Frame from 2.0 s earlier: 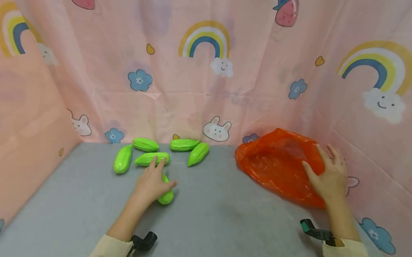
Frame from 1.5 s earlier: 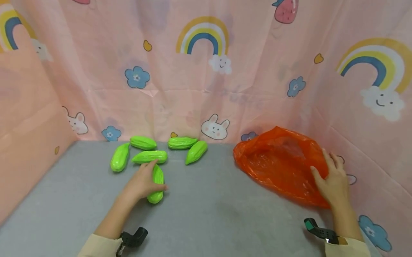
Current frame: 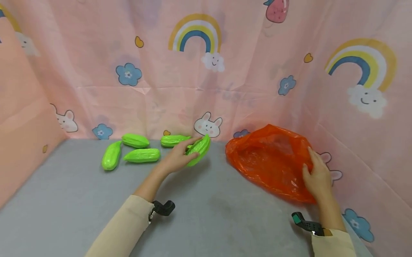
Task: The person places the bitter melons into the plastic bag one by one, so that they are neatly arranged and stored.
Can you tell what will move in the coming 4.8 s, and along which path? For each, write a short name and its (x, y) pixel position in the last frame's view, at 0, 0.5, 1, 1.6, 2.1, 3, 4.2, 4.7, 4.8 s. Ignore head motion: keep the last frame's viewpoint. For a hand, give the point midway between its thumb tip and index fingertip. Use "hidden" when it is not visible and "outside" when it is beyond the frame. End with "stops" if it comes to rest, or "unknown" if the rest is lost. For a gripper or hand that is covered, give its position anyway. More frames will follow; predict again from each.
green bitter melon: (198, 151) (208, 143) (223, 147) (230, 146) (241, 146) (249, 154) (250, 160) stops
left hand: (207, 145) (221, 140) (230, 140) (239, 141) (248, 140) (257, 148) (258, 153) (258, 156) (258, 156)

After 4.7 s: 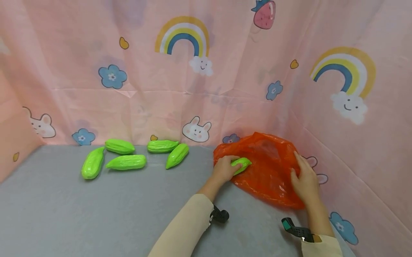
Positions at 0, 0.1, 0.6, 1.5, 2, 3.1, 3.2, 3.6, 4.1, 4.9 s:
left hand: (247, 161) (247, 161) (245, 159) (226, 150) (206, 147) (187, 148) (186, 149) (185, 154) (184, 153) (184, 145)

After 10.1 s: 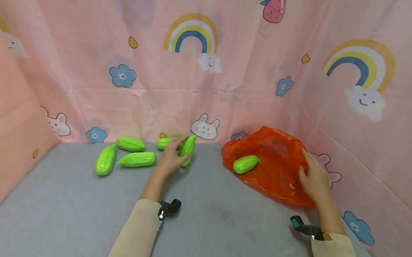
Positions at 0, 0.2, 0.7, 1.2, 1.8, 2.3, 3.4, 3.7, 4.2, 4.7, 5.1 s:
green bitter melon: (187, 151) (188, 149) (201, 147) (217, 146) (230, 148) (244, 149) (258, 161) (260, 165) (261, 168) stops
left hand: (195, 145) (197, 143) (210, 141) (225, 140) (237, 143) (252, 145) (265, 155) (267, 159) (270, 162) (270, 162) (271, 166)

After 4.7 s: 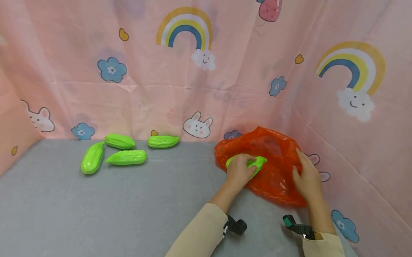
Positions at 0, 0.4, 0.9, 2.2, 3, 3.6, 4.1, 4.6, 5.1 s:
left hand: (263, 162) (263, 165) (263, 167) (255, 162) (223, 154) (186, 153) (160, 148) (146, 148) (145, 154)
right hand: (300, 156) (300, 156) (300, 156) (298, 155) (295, 154) (292, 154) stops

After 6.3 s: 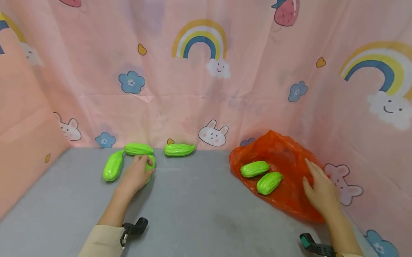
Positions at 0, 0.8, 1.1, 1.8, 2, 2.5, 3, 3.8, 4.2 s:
green bitter melon: (147, 168) (150, 165) (153, 164) (166, 161) (172, 162) (197, 163) (226, 164) (266, 168) (284, 178)
left hand: (159, 167) (163, 154) (163, 151) (176, 149) (184, 149) (209, 151) (239, 154) (279, 159) (297, 168)
right hand: (308, 167) (313, 165) (314, 164) (314, 164) (318, 165) (324, 166) (328, 166) (333, 166) (334, 166)

